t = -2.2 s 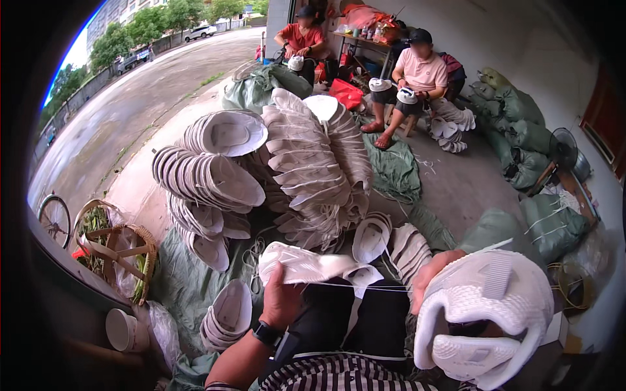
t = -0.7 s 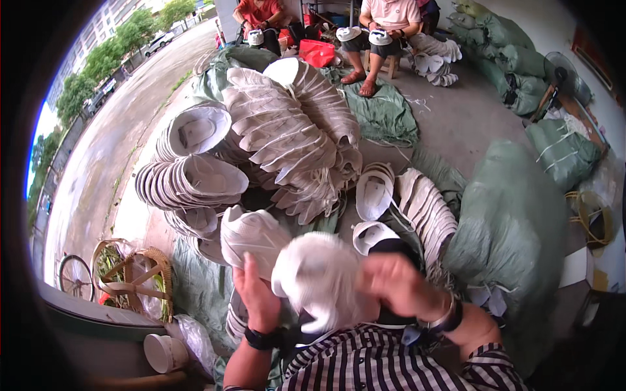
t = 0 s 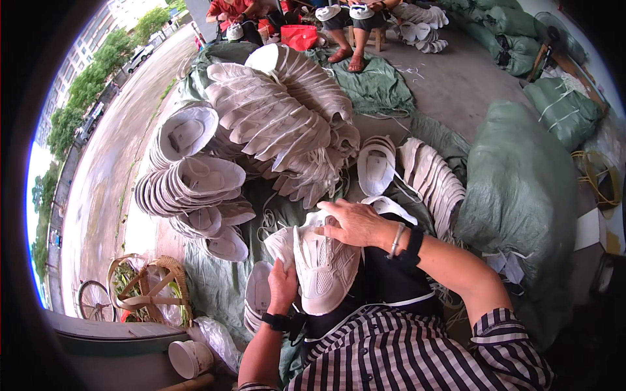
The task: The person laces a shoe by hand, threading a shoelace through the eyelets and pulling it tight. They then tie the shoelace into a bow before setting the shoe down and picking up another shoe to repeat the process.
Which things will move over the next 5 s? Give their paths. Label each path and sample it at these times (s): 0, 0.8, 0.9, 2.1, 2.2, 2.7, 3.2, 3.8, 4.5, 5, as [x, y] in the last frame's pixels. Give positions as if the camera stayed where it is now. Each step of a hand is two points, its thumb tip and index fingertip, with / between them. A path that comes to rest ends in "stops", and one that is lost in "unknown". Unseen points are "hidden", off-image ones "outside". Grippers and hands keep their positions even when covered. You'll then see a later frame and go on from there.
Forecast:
white sneaker upper: [325, 262] [347, 270] [348, 271] [337, 266] [337, 266] [340, 269] [342, 270] [343, 270] [341, 266] [339, 263]
white shoelace: [401, 302] [401, 302] [401, 302] [392, 290] [386, 293] [353, 239] [361, 252] [360, 277] [350, 276] [351, 275]
left hand: [292, 264]/[289, 260] [345, 266]/[330, 234] [345, 265]/[330, 232] [335, 317]/[335, 317] [346, 314]/[344, 313] [342, 262]/[314, 224] [348, 284]/[322, 241] [339, 281]/[321, 245] [334, 287]/[340, 275] [342, 281]/[341, 276]
right hand: [324, 233]/[327, 215] [365, 252]/[357, 234] [365, 253]/[357, 233] [448, 266]/[447, 251] [407, 279]/[399, 256] [356, 242]/[354, 241] [365, 254]/[360, 250] [363, 275]/[368, 276] [358, 276]/[360, 274] [360, 274]/[358, 269]

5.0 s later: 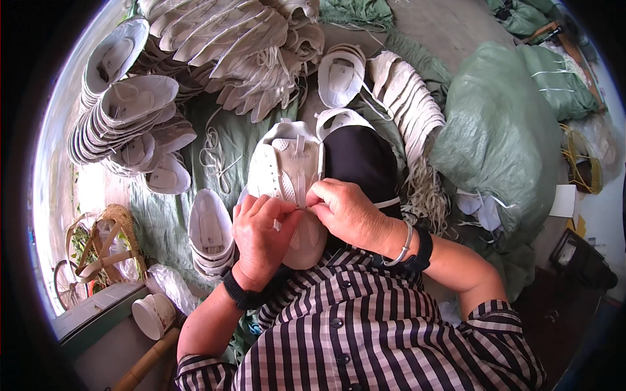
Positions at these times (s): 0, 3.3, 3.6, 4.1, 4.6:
white sneaker upper: [291, 188] [300, 164] stops
white shoelace: [303, 208] [204, 262] [205, 258] [205, 260] [228, 228]
left hand: [292, 215]/[290, 209] [105, 352]/[107, 349] [105, 347]/[107, 343] [104, 347]/[104, 342] [70, 273]/[69, 263]

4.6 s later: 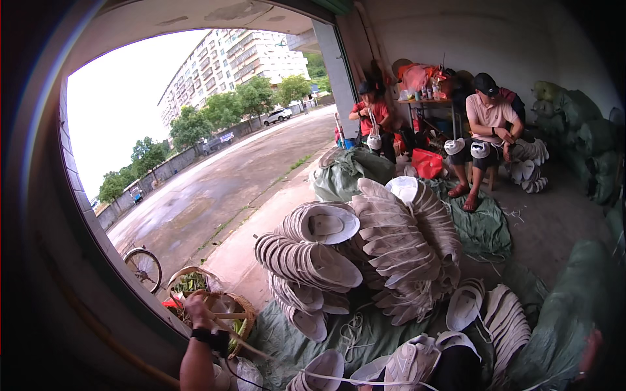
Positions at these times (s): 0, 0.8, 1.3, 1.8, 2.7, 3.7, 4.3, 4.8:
white sneaker upper: [412, 364] [415, 355] hidden hidden [419, 339] hidden [416, 350] [416, 351]
left hand: [198, 295]/[202, 291] [415, 382]/[416, 374] [417, 385]/[422, 378] [417, 384]/[418, 379] [416, 385]/[428, 375] [415, 385]/[426, 378] stops

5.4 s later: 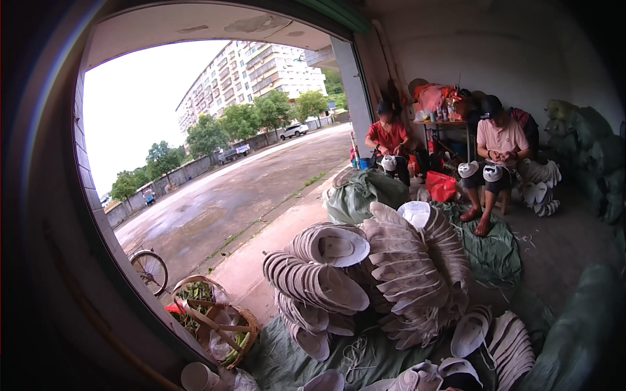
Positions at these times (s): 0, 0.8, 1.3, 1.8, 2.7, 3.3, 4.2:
white sneaker upper: [418, 377] [420, 381] [424, 383] [417, 385] [422, 378] [425, 373] outside
white shoelace: hidden hidden hidden [436, 388] hidden hidden outside
left hand: outside [417, 371]/[432, 362] [427, 365]/[437, 361] [424, 370]/[434, 365] [431, 376]/[437, 372] [420, 382]/[422, 379] outside

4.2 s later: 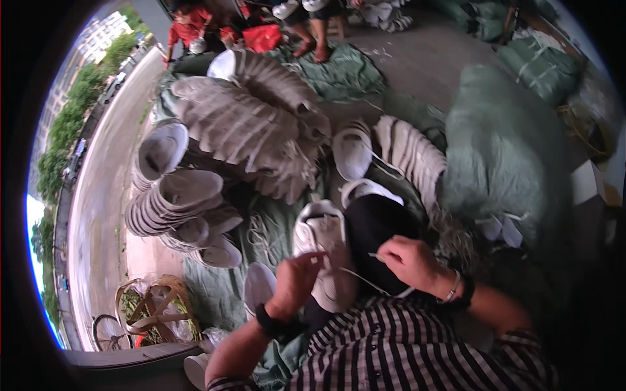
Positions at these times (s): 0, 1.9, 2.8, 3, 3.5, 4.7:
white shoelace: [364, 281] [352, 281] [363, 292] [361, 289] [360, 291] [440, 228]
left hand: [321, 266]/[325, 257] [344, 270]/[338, 267] [335, 278]/[336, 276] [335, 269]/[335, 267] [347, 268]/[342, 267] [308, 267]/[307, 250]
right hand: [380, 258]/[382, 259] [357, 274]/[359, 270] [355, 273]/[354, 268] [354, 277]/[355, 267] [352, 273]/[351, 267] [522, 147]/[520, 147]

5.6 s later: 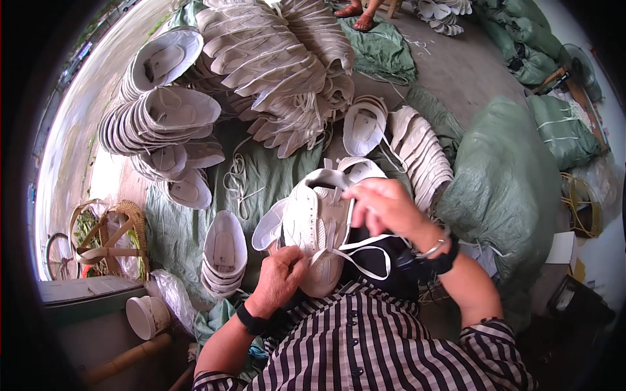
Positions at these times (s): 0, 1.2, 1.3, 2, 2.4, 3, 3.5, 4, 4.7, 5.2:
white sneaker upper: [319, 230] [319, 230] [319, 231] [324, 227] [321, 222] [323, 213] [320, 221] [324, 238] stops
white shoelace: [354, 254] [365, 274] [364, 275] [333, 253] [321, 247] [332, 242] [359, 254] [351, 249] [348, 253] [346, 254]
left hand: [306, 262]/[304, 262] [308, 262]/[302, 264] [308, 264]/[302, 265] [316, 255]/[313, 257] [316, 252]/[312, 250] [318, 245]/[326, 231] [321, 251]/[323, 237] [327, 192]/[334, 193] [330, 203]/[329, 197] [325, 202]/[327, 197]
right hand: [355, 193]/[349, 205] [324, 246]/[324, 261] [324, 249]/[321, 260] [332, 253]/[319, 253] [319, 245]/[320, 254] [320, 247]/[322, 244] [342, 204]/[342, 207] [348, 165]/[337, 165] [336, 181]/[320, 187] [329, 181]/[314, 188]

